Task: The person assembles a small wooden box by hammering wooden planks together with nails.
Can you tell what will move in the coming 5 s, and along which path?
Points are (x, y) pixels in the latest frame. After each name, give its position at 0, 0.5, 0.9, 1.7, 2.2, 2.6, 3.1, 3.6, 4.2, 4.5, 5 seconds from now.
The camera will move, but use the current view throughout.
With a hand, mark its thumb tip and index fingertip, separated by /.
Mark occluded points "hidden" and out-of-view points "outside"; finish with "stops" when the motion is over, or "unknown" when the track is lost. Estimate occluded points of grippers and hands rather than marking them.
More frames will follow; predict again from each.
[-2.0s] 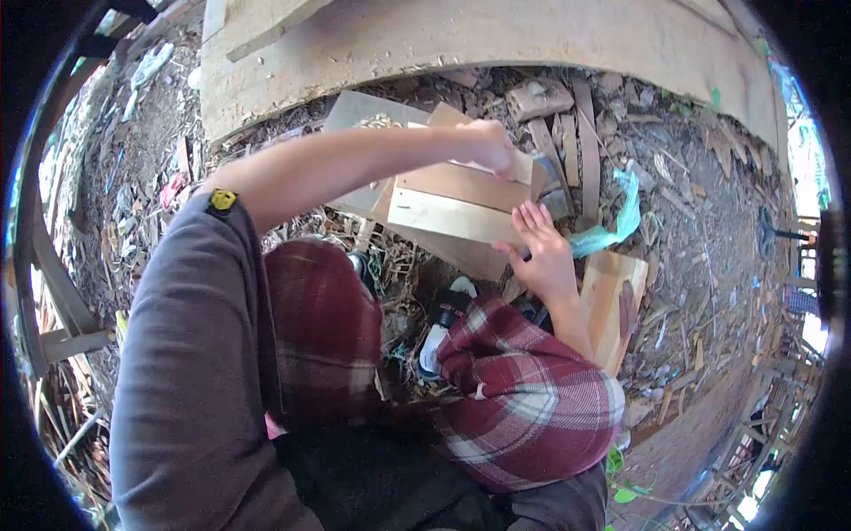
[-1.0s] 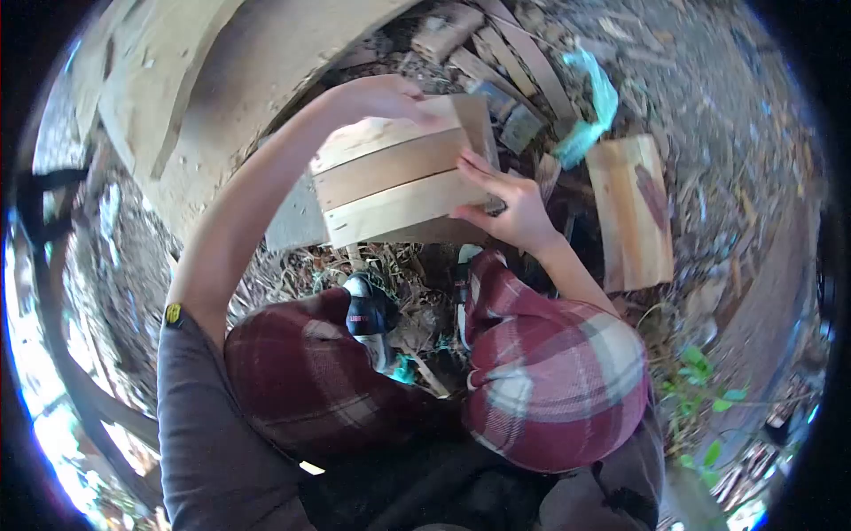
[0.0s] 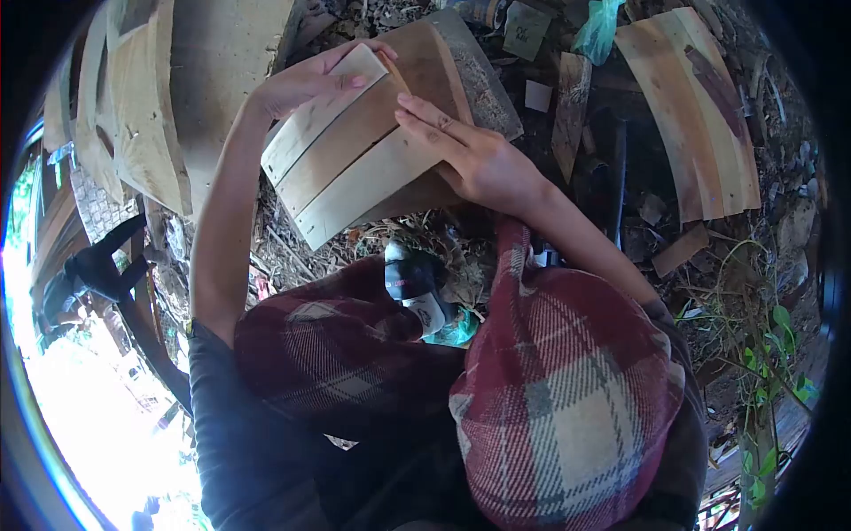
left hand: (367, 85)/(391, 50) (369, 83)/(384, 56) (368, 78)/(386, 60) (370, 79)/(371, 63) (350, 72)/(354, 72) (359, 78)/(359, 73) (362, 84)/(360, 77) (365, 84)/(358, 81) (370, 89)/(354, 86) (369, 88)/(354, 83) (367, 90)/(337, 99)
right hand: (441, 158)/(398, 116) (449, 153)/(401, 119) (427, 182)/(404, 115) (439, 147)/(407, 118) (425, 180)/(407, 118) (426, 189)/(408, 126) (418, 194)/(410, 124) (435, 176)/(415, 124) (430, 175)/(395, 120) (412, 190)/(393, 123) (437, 168)/(400, 122)

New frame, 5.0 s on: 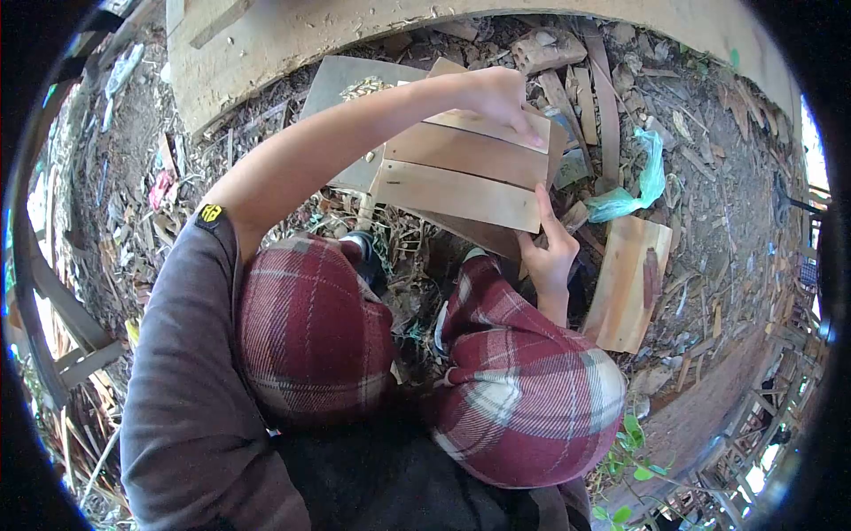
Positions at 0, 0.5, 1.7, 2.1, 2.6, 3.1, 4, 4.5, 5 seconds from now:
three-slat wooden panel: (465, 159) (465, 160) (468, 166) (463, 152) (465, 156) (477, 158) (483, 167) (481, 167) (489, 167)
left hand: (537, 147)/(492, 118) (536, 147)/(507, 120) (512, 101)/(512, 60) (370, 104)/(370, 98) (383, 96)/(381, 95) (323, 100)/(328, 84) (549, 120)/(549, 115) (549, 135)/(549, 125) (547, 140)/(544, 127)
right hand: (518, 225)/(539, 186) (508, 229)/(539, 188) (514, 218)/(532, 137) (506, 215)/(537, 135) (506, 215)/(536, 140) (499, 223)/(541, 141) (509, 216)/(545, 148) (506, 218)/(554, 154) (594, 208)/(588, 196)

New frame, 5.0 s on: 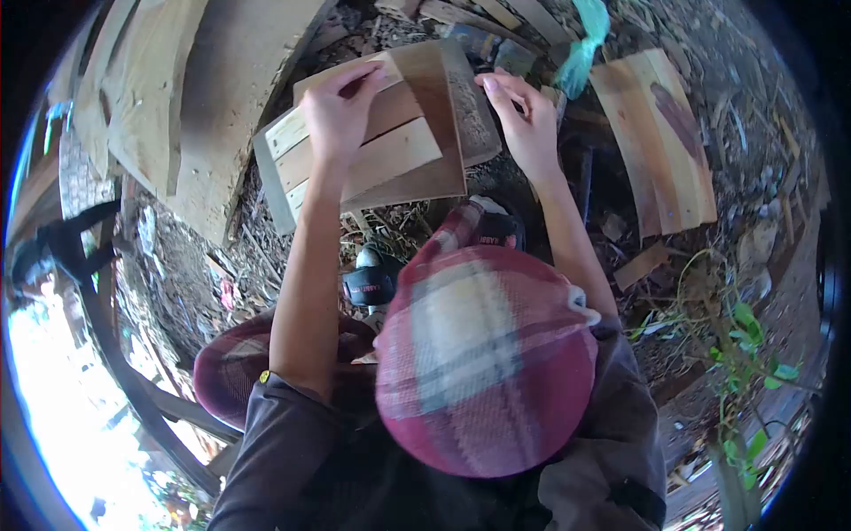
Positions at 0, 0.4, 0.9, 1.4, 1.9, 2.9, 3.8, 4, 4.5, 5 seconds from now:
three-slat wooden panel: (354, 138) (376, 124) (380, 124) (371, 127) (340, 138) stops
claw hammer: (586, 179) (586, 179) (586, 179) (587, 186) (593, 178) (418, 72) (427, 46) (426, 51) (424, 46) (412, 70)
left hand: (380, 74)/(373, 66) (379, 73)/(376, 63) (379, 73)/(373, 63) (382, 76)/(378, 71) (383, 82)/(374, 73) (375, 81)/(374, 73) (370, 83)/(371, 80) (376, 80)/(375, 74) (385, 84)/(351, 55) (392, 89)/(331, 44)
right hand: (486, 85)/(481, 78) (529, 119)/(530, 118) (591, 184)/(589, 186) (584, 204)/(593, 197) (581, 176)/(593, 184) (394, 89)/(422, 118) (392, 71)/(415, 99) (392, 77)/(420, 107) (390, 73)/(417, 98) (376, 85)/(417, 99)

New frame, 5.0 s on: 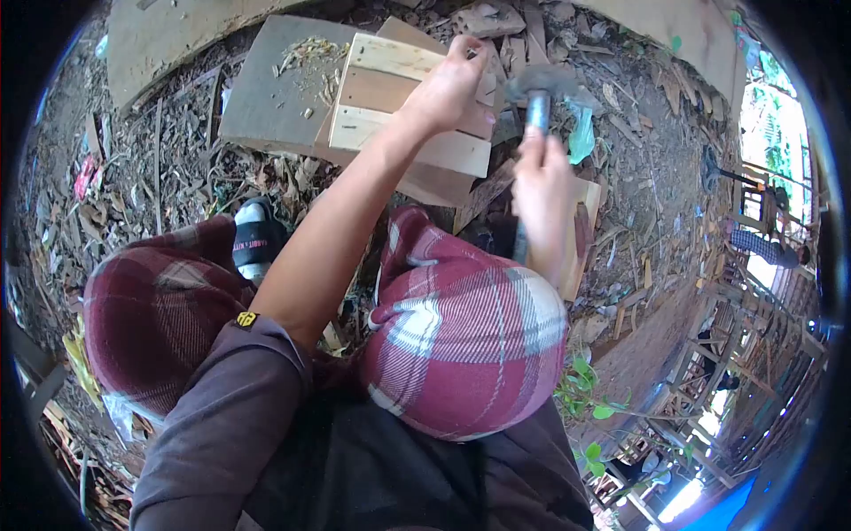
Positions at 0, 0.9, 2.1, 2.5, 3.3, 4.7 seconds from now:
three-slat wooden panel: (408, 101) (410, 100) (418, 103) (419, 105) (428, 107) (397, 54)
claw hammer: (537, 126) (579, 120) (518, 119) (562, 119) (594, 113) (495, 203)
left hand: (488, 109)/(490, 43) (471, 69)/(475, 17) (462, 67)/(472, 21) (459, 62)/(474, 15) (456, 69)/(480, 20) outside/(448, 6)
right hand: (538, 126)/(534, 148) (563, 126)/(549, 148) (515, 130)/(519, 153) (560, 129)/(552, 152) (578, 123)/(560, 143) (485, 206)/(482, 211)

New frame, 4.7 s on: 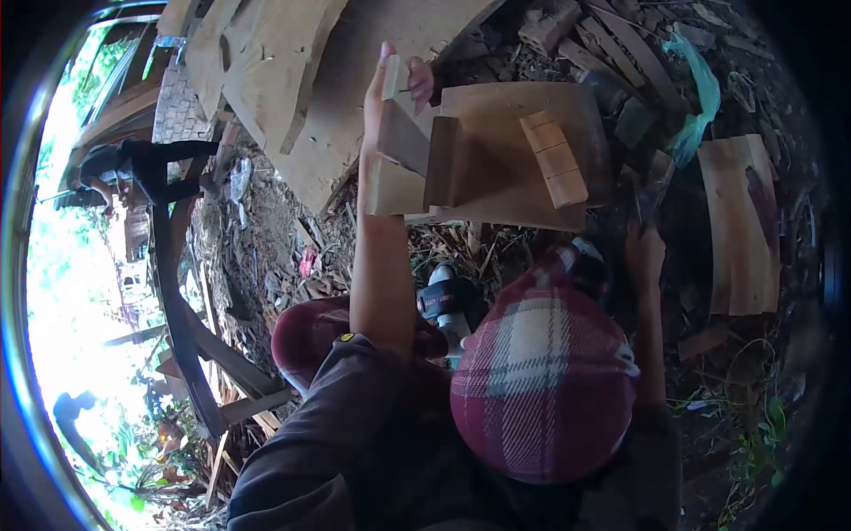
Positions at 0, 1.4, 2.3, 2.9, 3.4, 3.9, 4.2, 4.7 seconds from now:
three-slat wooden panel: (404, 143) (478, 145) (510, 165) (517, 164) (516, 164) (503, 168) stops
brown wooden block: (553, 159) (531, 158) (539, 153) (546, 147) hidden hidden hidden hidden
claw hammer: (648, 210) (601, 176) (597, 175) (605, 176) (604, 179) (608, 167) (637, 129) (581, 90)
left hand: (380, 43)/(407, 85) (512, 70)/(502, 105) (530, 84)/(514, 109) (541, 86)/(517, 100) (538, 98)/(515, 102) (521, 96)/(505, 106) (519, 97)/(508, 106) (515, 101)/(512, 110)
right hand: (634, 218)/(640, 224) (563, 202)/(590, 182) (573, 201)/(588, 186) (596, 187)/(589, 185) (574, 194)/(589, 181) (606, 177)/(595, 195) (632, 146)/(629, 172) (566, 117)/(586, 157)

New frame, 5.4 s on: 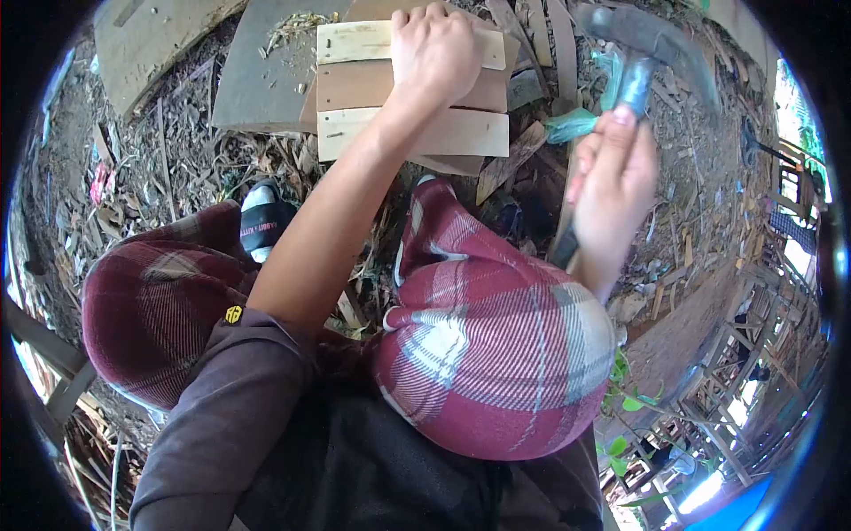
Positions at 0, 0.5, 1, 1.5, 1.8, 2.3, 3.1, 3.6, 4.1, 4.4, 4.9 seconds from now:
three-slat wooden panel: (412, 90) (411, 91) (413, 85) (430, 81) (465, 91) (519, 110) (535, 132) (488, 91) (488, 106) (455, 105) (441, 115)
brown wooden block: hidden hidden hidden hidden (512, 99) (531, 118) (559, 109) (614, 107) (599, 116) (581, 116) (625, 149)
claw hammer: (632, 96) (539, 90) (633, 85) (596, 131) (533, 134) (548, 150) (582, 136) (647, 120) (642, 143) (618, 126) (658, 230)
left hand: (466, 29)/(453, 27) (466, 28)/(452, 25) (450, 32)/outside (483, 69)/(475, 11) (449, 151)/(502, 42) (504, 174)/(537, 57) (544, 207)/(538, 61) outside/(497, 8) outside/(561, 55) (477, 0)/(534, 63) outside/(480, 34)
right hand: (589, 101)/(569, 133) (541, 99)/(536, 127) (614, 93)/(595, 115) (594, 125)/(564, 138) (518, 127)/(508, 134) (547, 127)/(525, 129) (546, 146)/(572, 104) (586, 141)/(640, 113) (606, 145)/(607, 130) (574, 127)/(593, 118) (642, 153)/(626, 141)

